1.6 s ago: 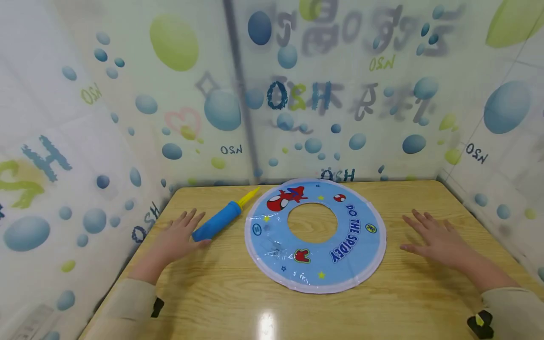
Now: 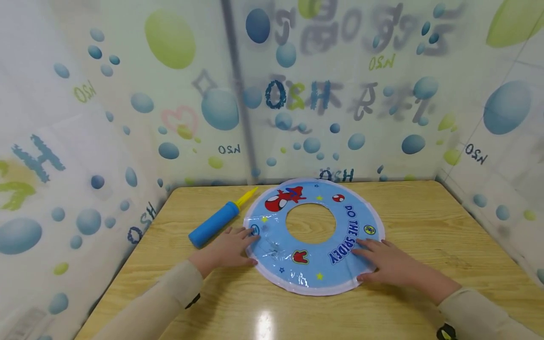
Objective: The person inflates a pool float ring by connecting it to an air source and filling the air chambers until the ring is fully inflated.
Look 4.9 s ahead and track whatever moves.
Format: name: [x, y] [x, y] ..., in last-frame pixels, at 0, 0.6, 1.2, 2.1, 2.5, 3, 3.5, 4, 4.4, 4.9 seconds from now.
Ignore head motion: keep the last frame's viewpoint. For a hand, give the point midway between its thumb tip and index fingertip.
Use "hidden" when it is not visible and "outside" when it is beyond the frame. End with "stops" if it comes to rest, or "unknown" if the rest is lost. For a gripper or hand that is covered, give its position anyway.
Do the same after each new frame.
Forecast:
blue Spider-Man swim ring: [313, 196] [316, 197] [327, 199] [333, 200] [336, 200] [349, 202] stops
left hand: [254, 251] [260, 257] [272, 266] [274, 252] [279, 251] [290, 251] [294, 251] [296, 244] stops
right hand: [348, 265] [357, 265] [375, 266] [339, 270] [341, 273] [352, 276] [352, 269] [329, 252] [317, 244] [310, 244]

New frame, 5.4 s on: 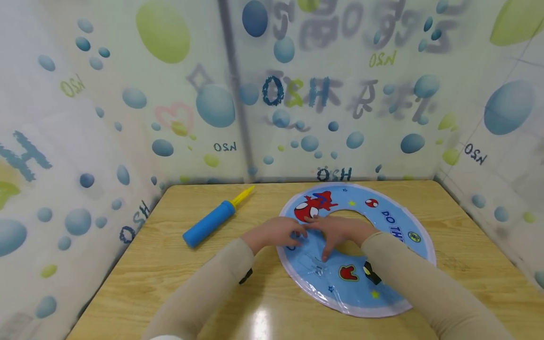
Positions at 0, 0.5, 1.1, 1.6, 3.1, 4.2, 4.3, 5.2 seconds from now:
left hand: [299, 243] [297, 243] [296, 243] [296, 243] [293, 246] [290, 244] [289, 245] [258, 238]

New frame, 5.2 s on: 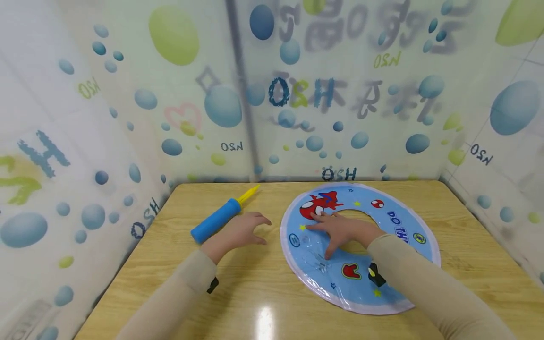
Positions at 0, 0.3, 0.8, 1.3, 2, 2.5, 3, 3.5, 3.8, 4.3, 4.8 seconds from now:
blue hand pump with yellow nozzle: [220, 216] [220, 216] [222, 215] [224, 215] [227, 217] [231, 223] [236, 228] [240, 234] [243, 236] [246, 236] [248, 234]
left hand: [263, 235] [245, 227] [225, 217] [221, 216] [222, 217] [227, 225] [231, 231] [235, 237] stops

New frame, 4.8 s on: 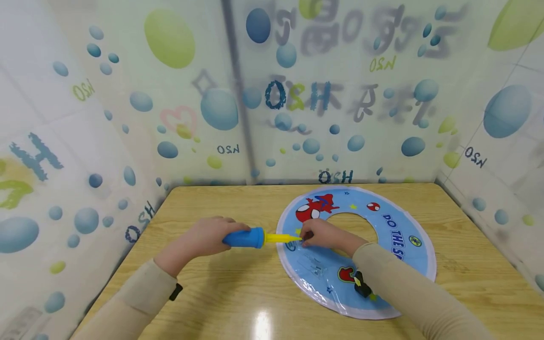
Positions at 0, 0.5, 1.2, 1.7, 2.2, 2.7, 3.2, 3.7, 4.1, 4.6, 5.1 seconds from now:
blue hand pump with yellow nozzle: [242, 238] [246, 235] [252, 231] [253, 228] [259, 223] [255, 223] [253, 226] [253, 229] [265, 216] [266, 212] [274, 203]
left hand: [234, 239] [237, 236] [244, 232] [243, 229] [249, 224] [245, 225] [241, 227] [243, 228] [253, 214] [257, 206] [269, 183]

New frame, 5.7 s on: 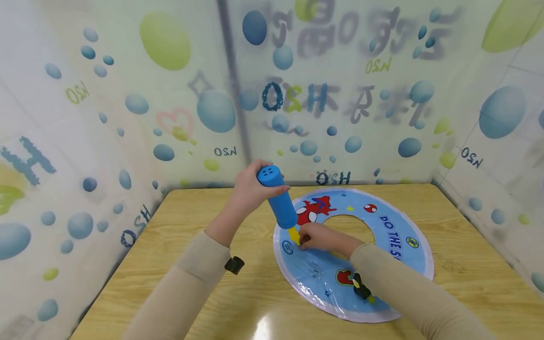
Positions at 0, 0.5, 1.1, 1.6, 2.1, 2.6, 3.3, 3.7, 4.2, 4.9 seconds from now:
blue hand pump with yellow nozzle: [281, 204] [278, 203] [273, 211] [257, 219] [247, 229] [244, 237] [244, 237] [241, 236] [220, 229] [208, 226]
left hand: [276, 177] [271, 181] [263, 190] [241, 203] [227, 221] [229, 241] [229, 240] [223, 236] [198, 228] [182, 226]
right hand: [294, 247] [294, 248] [290, 241] [277, 237] [270, 238] [267, 242] [264, 242] [266, 245] [272, 246] [275, 247]

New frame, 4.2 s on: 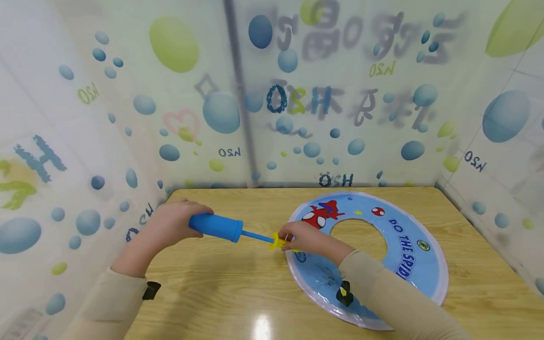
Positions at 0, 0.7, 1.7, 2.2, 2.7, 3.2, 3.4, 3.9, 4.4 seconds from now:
blue Spider-Man swim ring: [357, 212] [360, 211] [360, 212] [364, 213] [374, 213] [375, 213] [373, 214] [369, 217] [374, 219]
blue hand pump with yellow nozzle: [224, 228] [212, 225] [257, 236] [240, 231] [219, 227] [234, 232] [242, 234] [258, 239] [238, 230]
left hand: [203, 226] [186, 224] [240, 235] [219, 228] [193, 225] [210, 229] [221, 232] [237, 236] [213, 224]
right hand: [275, 246] [278, 247] [274, 246] [278, 246] [288, 245] [288, 245] [284, 246] [277, 248] [284, 247]

